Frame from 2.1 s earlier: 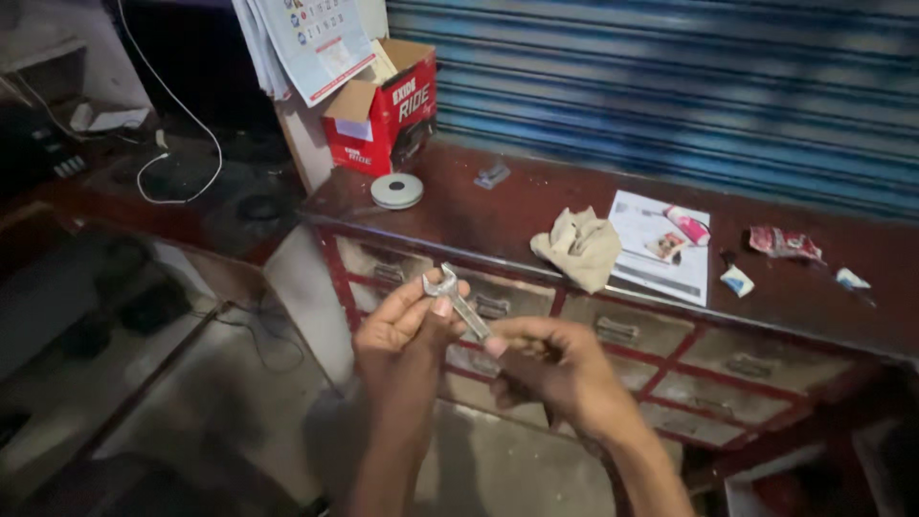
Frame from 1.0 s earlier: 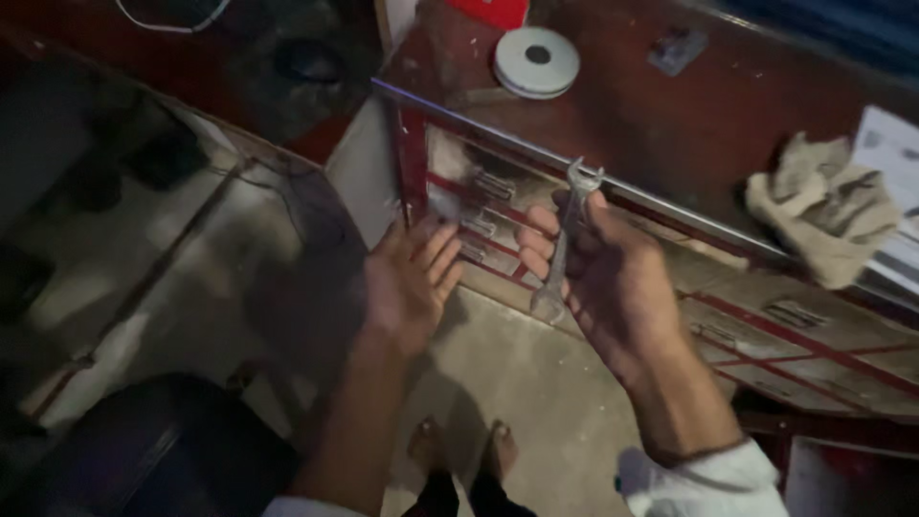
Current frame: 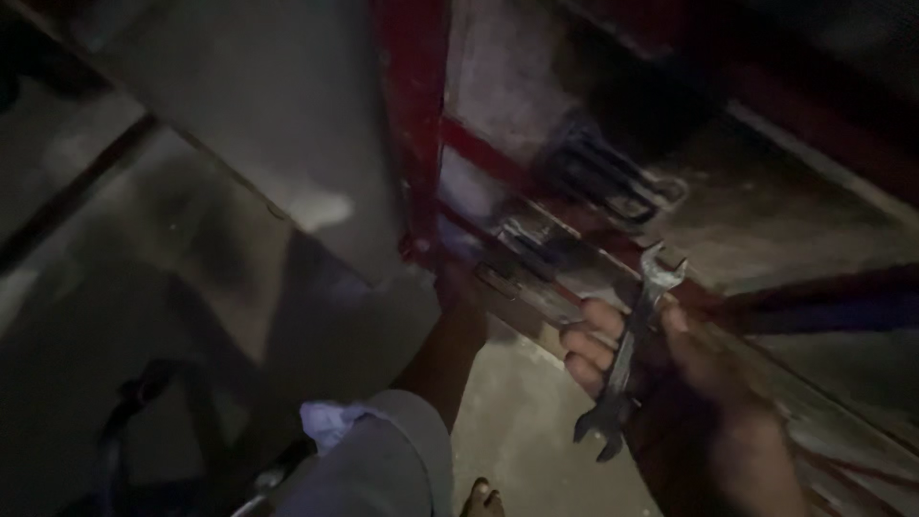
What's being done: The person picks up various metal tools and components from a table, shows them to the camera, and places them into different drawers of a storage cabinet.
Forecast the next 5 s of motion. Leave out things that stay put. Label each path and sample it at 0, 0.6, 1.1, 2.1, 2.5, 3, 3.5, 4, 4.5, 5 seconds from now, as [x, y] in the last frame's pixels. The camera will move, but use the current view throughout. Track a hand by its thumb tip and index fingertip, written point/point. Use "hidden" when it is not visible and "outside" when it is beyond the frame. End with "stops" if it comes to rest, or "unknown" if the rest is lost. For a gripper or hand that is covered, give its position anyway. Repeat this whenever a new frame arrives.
large open-ended wrench: [630, 349] [557, 391] [542, 423] hidden hidden hidden hidden hidden hidden hidden
wooden drawer with metal handle: [514, 294] [472, 300] [460, 381] [485, 310] [488, 283] [545, 286] hidden hidden hidden hidden
left hand: [432, 236]/[474, 246] [401, 279]/[447, 274] [408, 369]/[410, 389] [458, 320]/[461, 329] [481, 274]/[477, 271] [538, 296]/[541, 309] unknown
right hand: [680, 309]/[631, 295] [574, 350]/[539, 342] [547, 401]/[521, 402] [611, 348]/[571, 340] [646, 318]/[575, 304] [856, 328]/[772, 325] unknown

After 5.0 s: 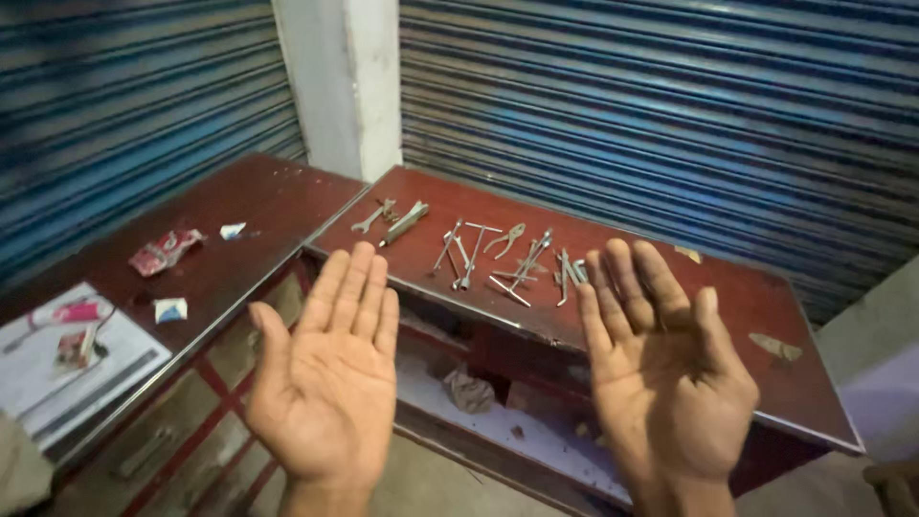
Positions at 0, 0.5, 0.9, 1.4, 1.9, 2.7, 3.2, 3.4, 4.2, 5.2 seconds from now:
flat gray metal plate with holes: hidden [645, 280] [645, 280] [645, 280] [645, 280] [645, 280] [645, 280] [645, 280] [645, 280] [668, 301]
left hand: [249, 314]/[347, 254] [331, 261]/[409, 225] [414, 244]/[497, 219] [521, 222]/[570, 212] [527, 182]/[568, 180] [528, 138]/[598, 123] [614, 140]/[615, 146] [629, 139]/[638, 156] [773, 122]/[738, 94] [707, 162]/[697, 180]
right hand: [716, 289]/[638, 248] [701, 305]/[648, 263] [780, 308]/[720, 266] [854, 295]/[794, 258] [805, 247]/[762, 220] [888, 199]/[783, 153] [792, 186]/[784, 185] [814, 181]/[796, 179] [775, 108]/[729, 105] [691, 223]/[712, 234]

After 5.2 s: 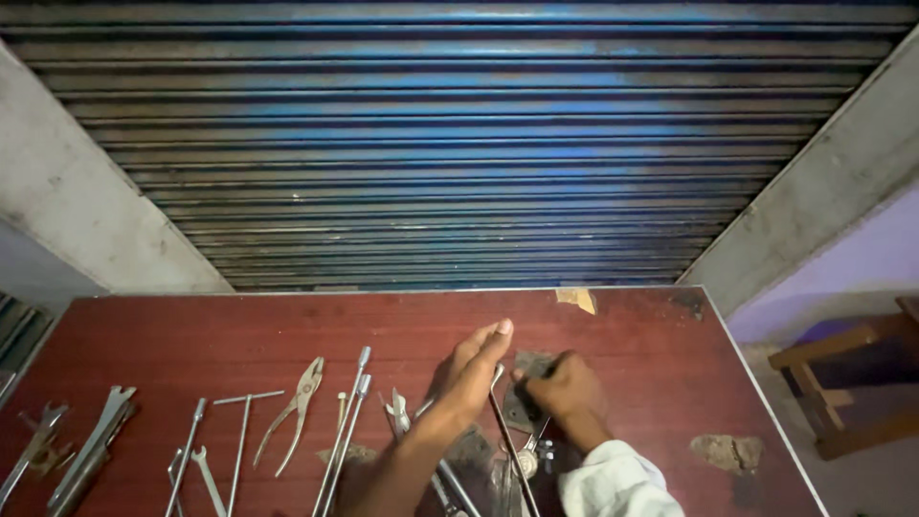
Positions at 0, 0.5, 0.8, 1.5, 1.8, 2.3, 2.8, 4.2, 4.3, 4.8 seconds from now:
flat gray metal plate with holes: [528, 388] [532, 319] [432, 357] outside outside hidden hidden hidden hidden hidden
left hand: [504, 325]/[502, 326] [475, 319]/[503, 333] [410, 365]/[433, 350] unknown
right hand: [517, 375]/[554, 374] [559, 345]/[563, 334] [502, 388]/[497, 362] outside unknown

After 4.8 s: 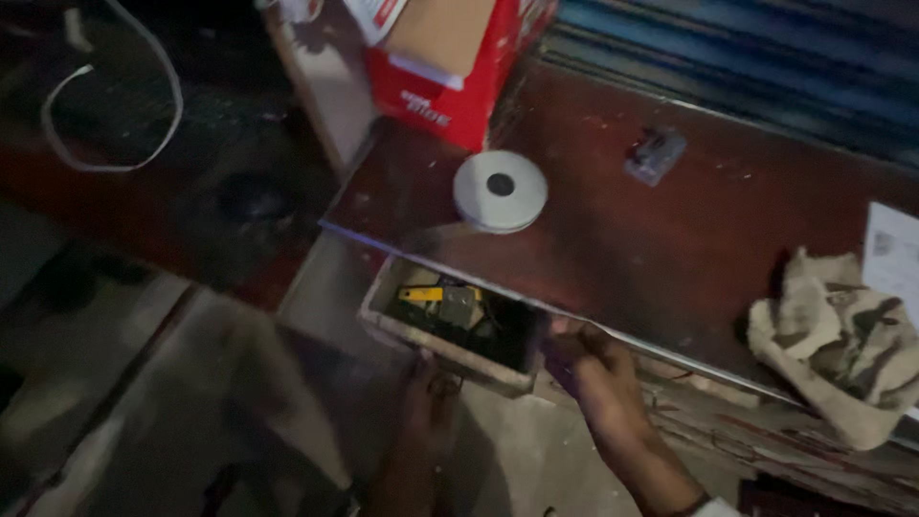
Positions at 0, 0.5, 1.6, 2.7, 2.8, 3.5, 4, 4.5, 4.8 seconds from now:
wooden drawer with metal handle: [445, 356] [475, 343] hidden hidden hidden hidden hidden hidden hidden
left hand: [425, 358]/[433, 360] [535, 348]/[545, 362] unknown
right hand: [562, 321]/[556, 319] outside/[900, 293] unknown

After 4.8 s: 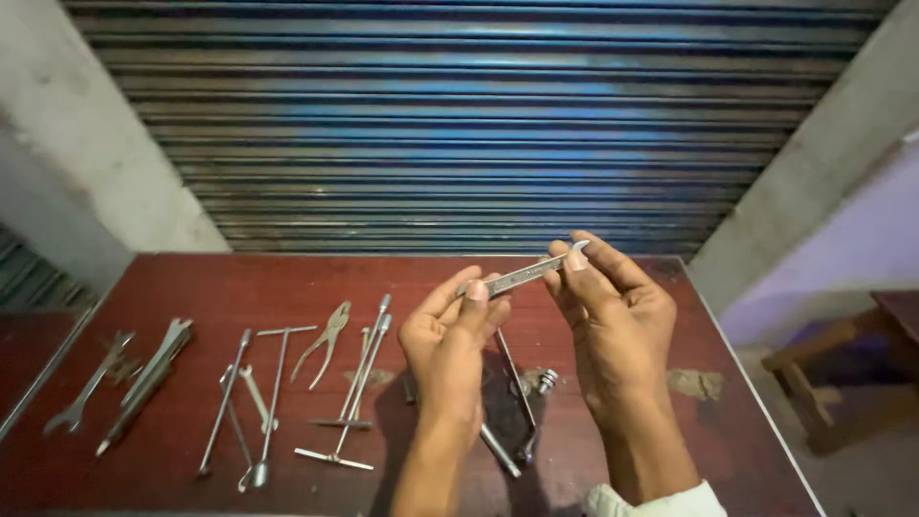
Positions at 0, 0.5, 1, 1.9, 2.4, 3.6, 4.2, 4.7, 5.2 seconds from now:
small open-ended wrench: [523, 274] [381, 329] outside hidden hidden hidden hidden hidden hidden
left hand: [478, 286]/[476, 270] [295, 387]/[288, 359] outside unknown
right hand: [577, 257]/[576, 239] [450, 312]/[430, 293] outside unknown

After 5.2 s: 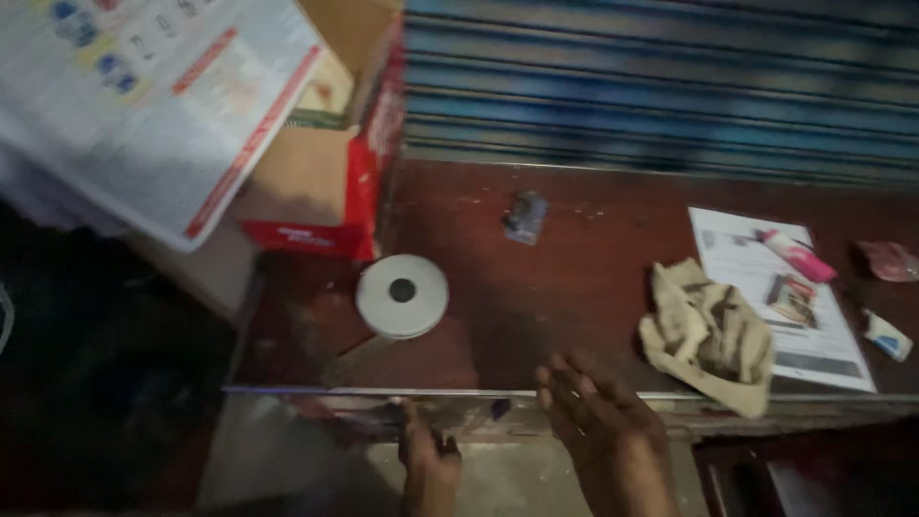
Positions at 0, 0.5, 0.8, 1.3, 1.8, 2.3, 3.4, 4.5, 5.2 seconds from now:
left hand: [417, 398]/[423, 400] [891, 391]/[915, 385] outside unknown
right hand: [596, 376]/[579, 360] outside unknown

